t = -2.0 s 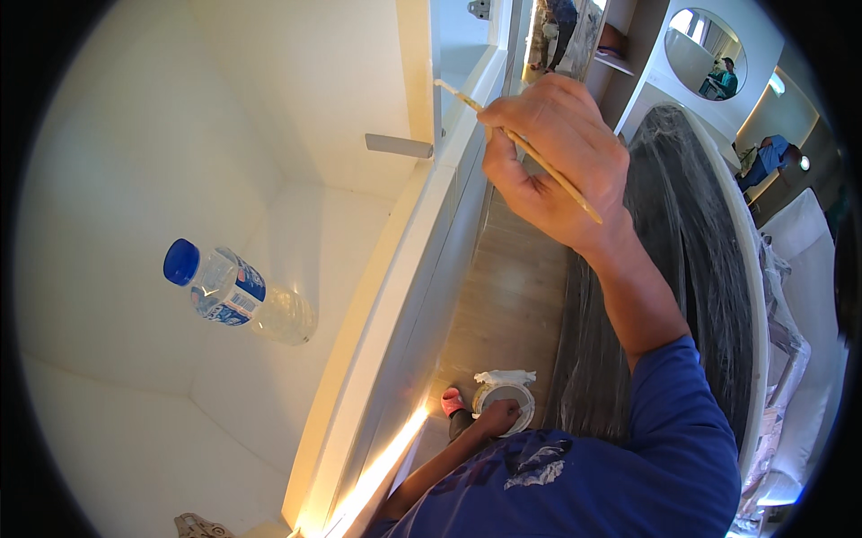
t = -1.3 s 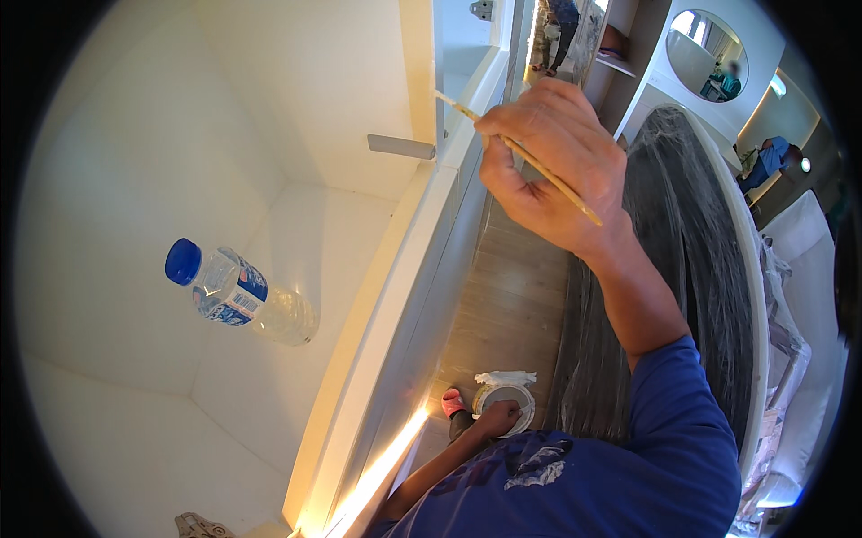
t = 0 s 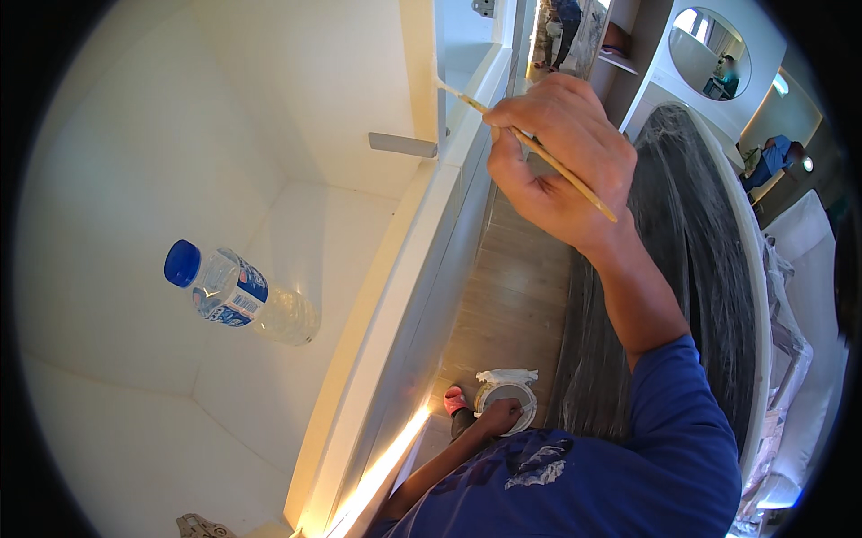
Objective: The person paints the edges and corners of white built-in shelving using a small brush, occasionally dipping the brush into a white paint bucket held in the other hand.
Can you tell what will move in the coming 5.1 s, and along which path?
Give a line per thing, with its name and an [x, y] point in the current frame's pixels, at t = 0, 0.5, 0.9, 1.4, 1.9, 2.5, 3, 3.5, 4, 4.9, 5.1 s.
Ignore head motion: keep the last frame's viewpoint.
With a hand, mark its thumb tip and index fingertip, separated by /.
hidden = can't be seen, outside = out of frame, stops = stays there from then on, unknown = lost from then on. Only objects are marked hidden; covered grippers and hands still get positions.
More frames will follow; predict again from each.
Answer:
thin wooden paintbrush: [531, 144] [538, 116] [528, 135] [530, 122] [537, 113] [529, 141] [521, 143] [572, 131] [510, 147] [505, 152] [500, 167]
right hand: [514, 123]/[503, 115] [510, 94]/[504, 87] [506, 113]/[497, 104] [512, 108]/[506, 100] [510, 95]/[506, 84] [508, 121]/[501, 115] [504, 124]/[496, 119] [584, 118]/[553, 122] [503, 123]/[447, 82] [502, 141]/[450, 65] [499, 157]/[449, 84]

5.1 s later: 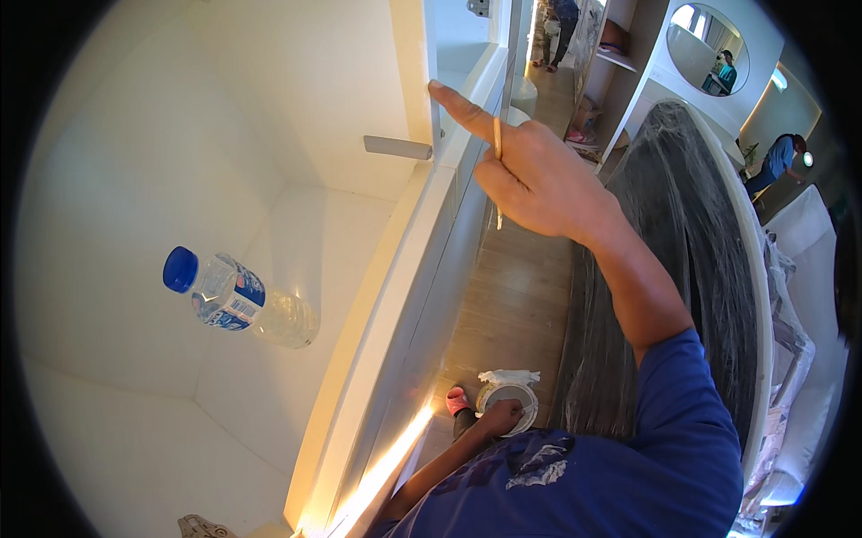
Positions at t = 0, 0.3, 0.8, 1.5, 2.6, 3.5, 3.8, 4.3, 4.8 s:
thin wooden paintbrush: [498, 172] [497, 185] [608, 268] [533, 404] hidden [560, 408] [560, 398] [652, 212] [575, 89]
left hand: [523, 412]/[520, 413] [522, 410]/[519, 411] [521, 402]/[519, 399] [522, 391]/[523, 398] [525, 387]/[526, 394] [524, 384]/[521, 390] stops
right hand: [497, 161]/[444, 89] [496, 174]/[444, 109] [617, 254]/[603, 251] [534, 408]/[529, 405] [500, 395]/[491, 388] [566, 413]/[559, 407] [561, 396]/[563, 399] [651, 216]/[648, 206] [549, 82]/[546, 67]

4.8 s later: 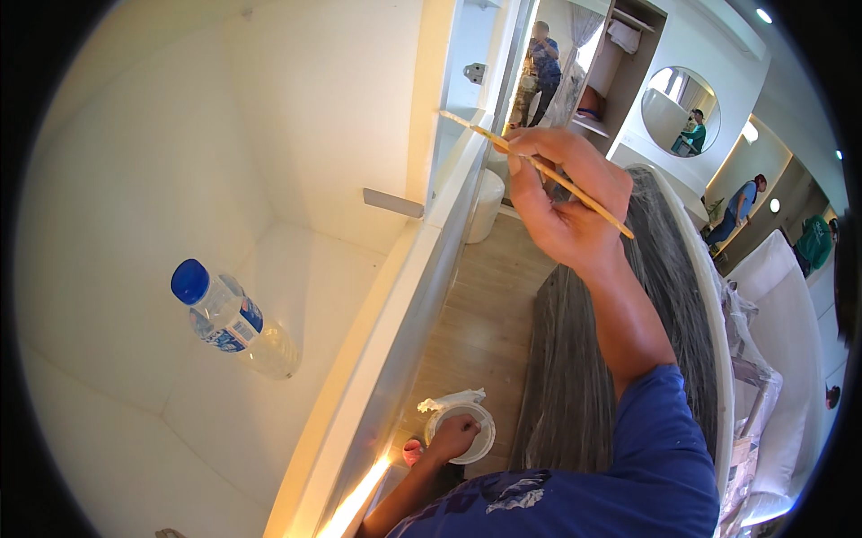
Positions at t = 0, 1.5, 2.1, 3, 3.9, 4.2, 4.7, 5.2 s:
thin wooden paintbrush: [539, 165] [532, 136] [529, 133] [519, 152] [515, 172] [521, 147] [518, 161] [509, 178]
right hand: [519, 158]/[518, 147] [510, 122]/[508, 113] [507, 118]/[503, 108] [502, 139]/[496, 130] [495, 161]/[488, 150] [498, 134]/[491, 125] [500, 152]/[493, 140] [490, 167]/[483, 156]

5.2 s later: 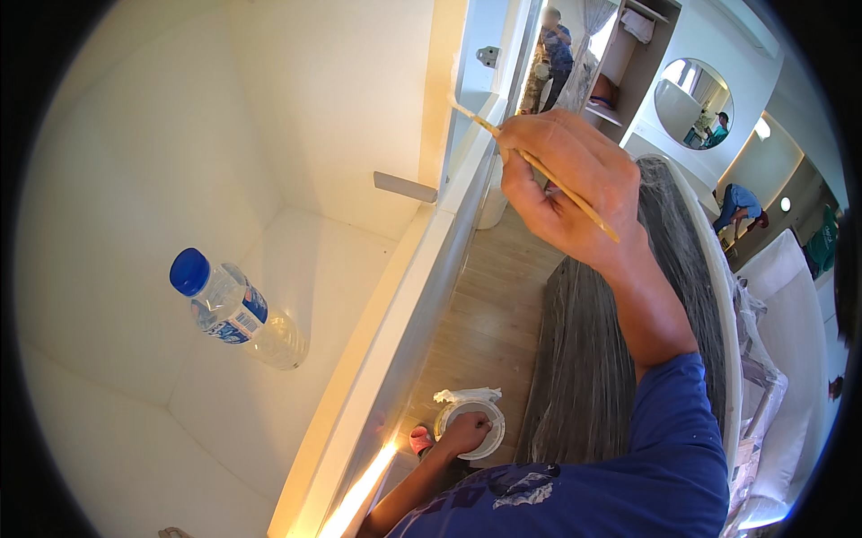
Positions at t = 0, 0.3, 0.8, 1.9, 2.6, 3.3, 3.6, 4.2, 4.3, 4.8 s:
thin wooden paintbrush: [537, 164] [545, 151] [538, 170] [553, 125] [544, 137] [528, 182] [558, 190] [557, 372] [542, 405] hidden
right hand: [517, 152]/[511, 139] [521, 138]/[517, 125] [514, 157]/[510, 144] [525, 110]/[518, 93] [520, 127]/[514, 109] [509, 165]/[505, 154] [539, 179]/[536, 167] [554, 372]/[550, 371] [541, 406]/[537, 403] [482, 435]/[476, 430]

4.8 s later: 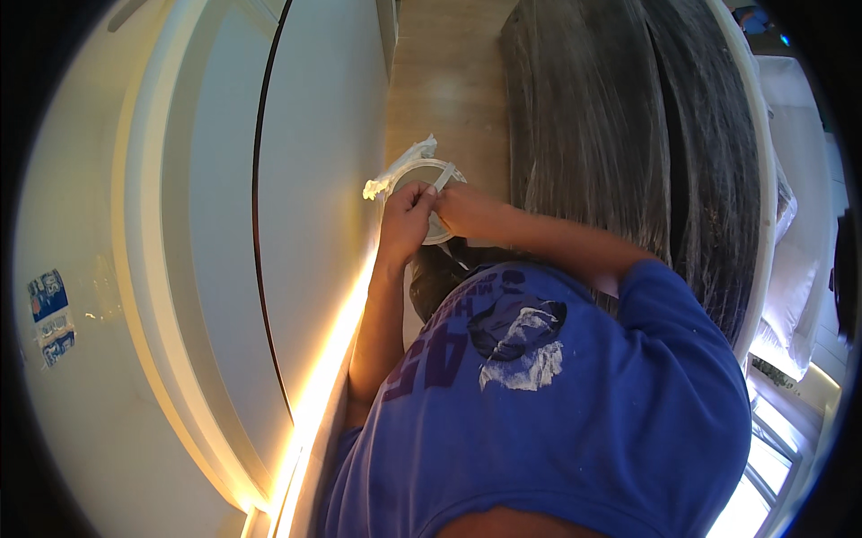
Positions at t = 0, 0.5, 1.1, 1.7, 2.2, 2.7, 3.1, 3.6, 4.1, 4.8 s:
thin wooden paintbrush: hidden hidden [451, 207] [494, 208] [499, 185] [493, 181] outside hidden hidden hidden
right hand: [450, 218]/[441, 214] [407, 207]/[401, 201] [461, 214]/[450, 208] [502, 217]/[490, 209] [489, 190]/[487, 187] [493, 176]/[499, 181] outside unknown

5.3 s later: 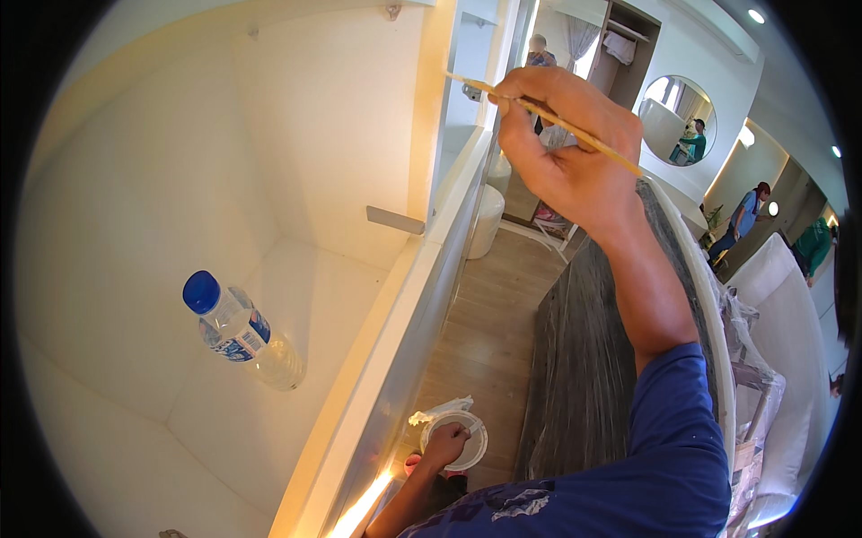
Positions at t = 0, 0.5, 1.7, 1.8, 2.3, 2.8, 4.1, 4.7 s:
thin wooden paintbrush: [548, 116] [550, 94] [537, 115] [537, 118] [532, 125] [517, 160] [538, 99] [534, 102]
right hand: [511, 103]/[509, 90] [512, 82]/[511, 68] [502, 104]/[499, 93] [505, 104]/[499, 90] [500, 114]/[495, 100] [489, 148]/[483, 138] [505, 84]/[495, 68] [503, 89]/[496, 74]

